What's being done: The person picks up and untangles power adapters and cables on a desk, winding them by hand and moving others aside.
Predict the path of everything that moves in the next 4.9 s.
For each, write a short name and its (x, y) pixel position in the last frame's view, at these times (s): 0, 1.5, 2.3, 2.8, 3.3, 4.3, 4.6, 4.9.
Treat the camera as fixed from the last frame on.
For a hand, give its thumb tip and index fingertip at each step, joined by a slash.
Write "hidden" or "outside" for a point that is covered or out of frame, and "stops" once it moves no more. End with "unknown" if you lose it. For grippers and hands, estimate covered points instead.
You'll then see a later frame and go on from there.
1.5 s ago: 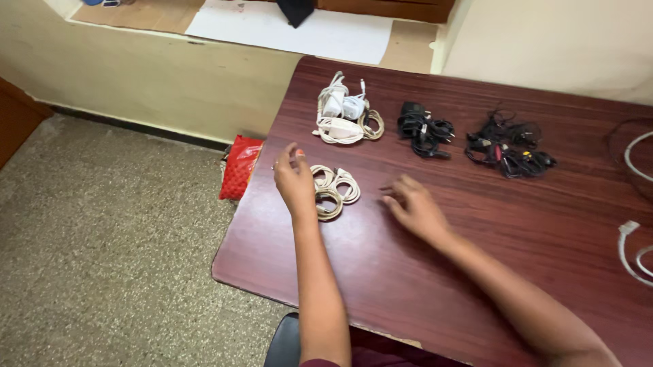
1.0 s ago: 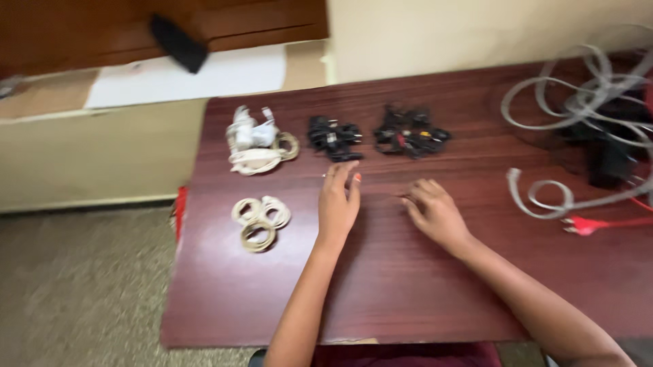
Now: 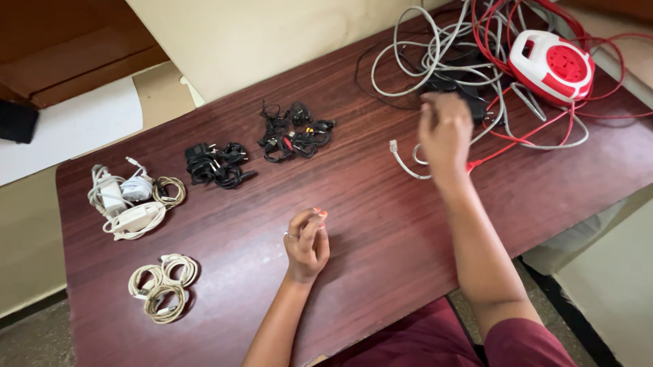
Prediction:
black plug-in power adapter with cord: (473, 106) (423, 98) (324, 243) (321, 194) (305, 220) (318, 252) (316, 202) (309, 211)
left hand: (320, 220)/(323, 215) (336, 222)/(343, 215) (309, 208)/(298, 192) (310, 221)/(305, 196) (304, 218)/(299, 199) (293, 216)/(332, 226) (285, 218)/(318, 209) (313, 218)/(315, 211)
right hand: (427, 105)/(426, 99) (429, 107)/(453, 99) (347, 252)/(359, 245) (335, 210)/(350, 186) (321, 242)/(326, 230) (339, 254)/(315, 224) (330, 223)/(332, 190) (322, 231)/(328, 197)

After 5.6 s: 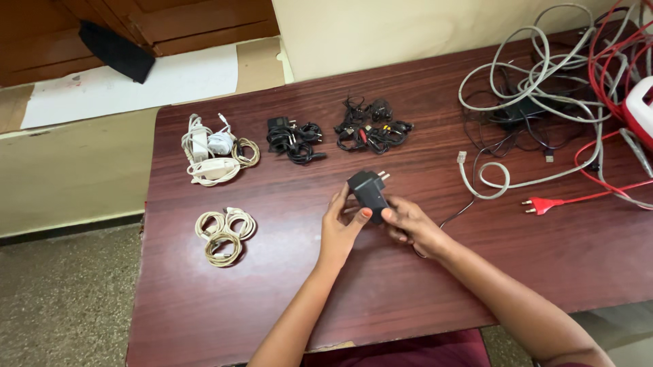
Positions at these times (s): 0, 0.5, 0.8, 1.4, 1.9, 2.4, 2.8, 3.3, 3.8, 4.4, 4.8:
black plug-in power adapter with cord: (369, 196) (372, 202) (358, 189) (338, 180) (351, 182) (394, 221) (360, 188) (309, 170) (312, 172) (339, 179) (334, 180)
left hand: (369, 209)/(351, 181) (372, 213)/(378, 204) (358, 200)/(359, 192) (348, 191)/(333, 180) (360, 199)/(343, 180) (389, 239)/(390, 215) (354, 201)/(363, 190) (305, 182)/(314, 176) (321, 182)/(311, 172) (347, 192)/(339, 179) (342, 189)/(336, 180)
right hand: (388, 211)/(377, 207) (397, 203)/(377, 222) (393, 197)/(367, 211) (384, 249)/(388, 241) (413, 234)/(413, 230) (396, 169)/(398, 168) (381, 173)/(381, 183) (372, 210)/(380, 209) (369, 225)/(373, 219) (370, 246)/(365, 239) (365, 253)/(362, 245)

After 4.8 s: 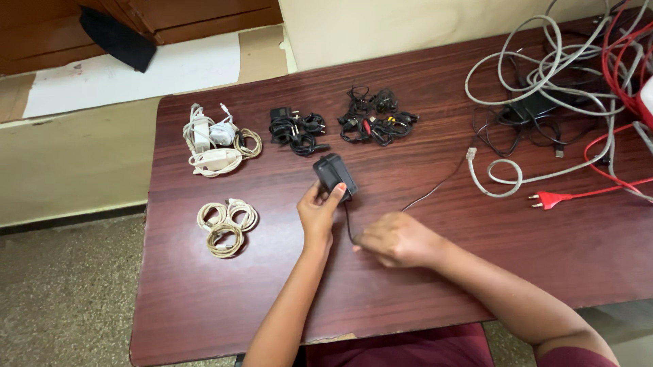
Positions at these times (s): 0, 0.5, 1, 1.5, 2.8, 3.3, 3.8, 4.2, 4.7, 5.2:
black plug-in power adapter with cord: (335, 177) (372, 191) (381, 200) (393, 211) (314, 171) (345, 179) (377, 200) (389, 211) (381, 206) (317, 181)
left hand: (342, 186)/(337, 177) (374, 210)/(361, 188) (381, 219)/(374, 192) (386, 232)/(385, 202) (317, 183)/(313, 172) (348, 190)/(340, 175) (375, 214)/(370, 190) (382, 222)/(384, 202) (370, 215)/(379, 204) (311, 200)/(322, 179)
right hand: (366, 252)/(362, 244) (389, 185)/(395, 177) (393, 184)/(392, 175) (393, 183)/(395, 179) (377, 218)/(380, 213) (372, 228)/(369, 217) (401, 197)/(398, 185) (406, 174)/(405, 165) (393, 178)/(392, 173) (385, 194)/(377, 183)

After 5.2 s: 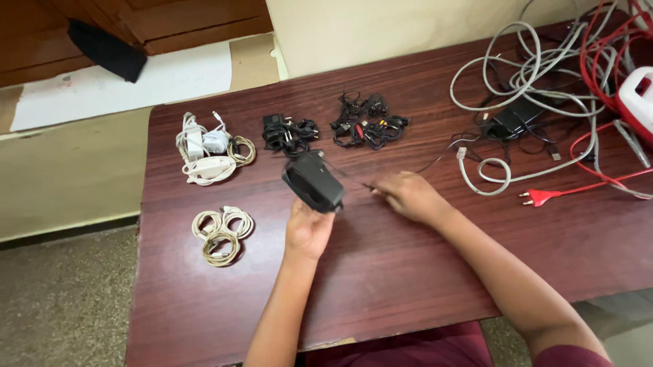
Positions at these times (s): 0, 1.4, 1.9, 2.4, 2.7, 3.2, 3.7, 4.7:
black plug-in power adapter with cord: (314, 182) (375, 198) (387, 212) (353, 191) (331, 178) (335, 182) (339, 182) (355, 186)
left hand: (309, 201)/(319, 181) (375, 213)/(367, 194) (378, 229)/(380, 204) (340, 204)/(352, 191) (325, 191)/(332, 181) (333, 194)/(335, 183) (342, 192)/(336, 180) (360, 197)/(348, 180)
right hand: (381, 195)/(373, 184) (403, 188)/(407, 177) (399, 185)/(395, 177) (378, 189)/(370, 177) (366, 213)/(360, 199) (368, 223)/(363, 215) (371, 221)/(364, 209) (379, 203)/(374, 189)

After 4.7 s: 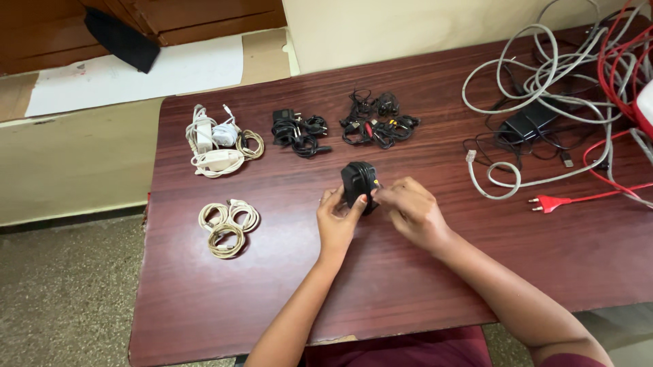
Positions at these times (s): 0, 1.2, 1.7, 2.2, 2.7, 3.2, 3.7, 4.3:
left hand: (365, 198)/(353, 181) (368, 200)/(358, 181) (370, 202)/(361, 184) (370, 204)/(356, 190) (372, 202)/(361, 187) (370, 205)/(361, 186) (376, 208)/(369, 190) (367, 201)/(364, 188)
right hand: (384, 204)/(379, 190) (385, 193)/(381, 183) (380, 195)/(377, 181) (371, 199)/(378, 189) (377, 196)/(380, 187) (367, 207)/(369, 192) (377, 205)/(375, 195) (378, 214)/(374, 209)

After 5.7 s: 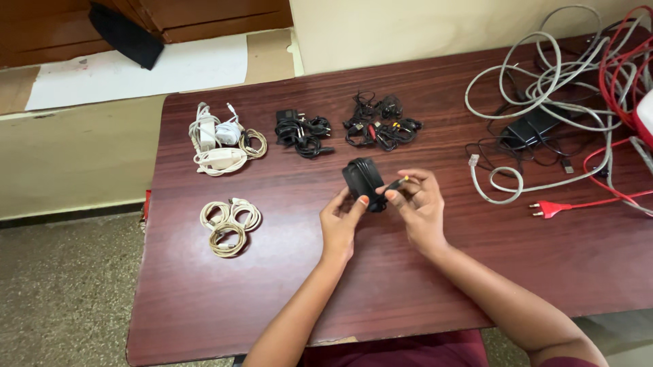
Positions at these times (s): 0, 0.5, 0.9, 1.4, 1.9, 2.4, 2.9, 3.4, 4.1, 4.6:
black plug-in power adapter with cord: (364, 183) (370, 186) (370, 185) (369, 189) (364, 185) (370, 187) (379, 191) (382, 194) (389, 201) (368, 187)
left hand: (365, 198)/(360, 182) (374, 207)/(363, 185) (377, 208)/(364, 187) (376, 210)/(362, 193) (370, 201)/(359, 184) (368, 203)/(367, 190) (381, 211)/(376, 194) (383, 214)/(377, 196) (385, 217)/(382, 198) (359, 198)/(366, 189)
right hand: (390, 194)/(401, 176) (392, 188)/(404, 168) (379, 197)/(393, 169) (382, 197)/(388, 181) (393, 187)/(398, 164) (377, 205)/(374, 187) (384, 197)/(390, 187) (379, 200)/(390, 174) (384, 190)/(393, 174) (382, 194)/(380, 171)

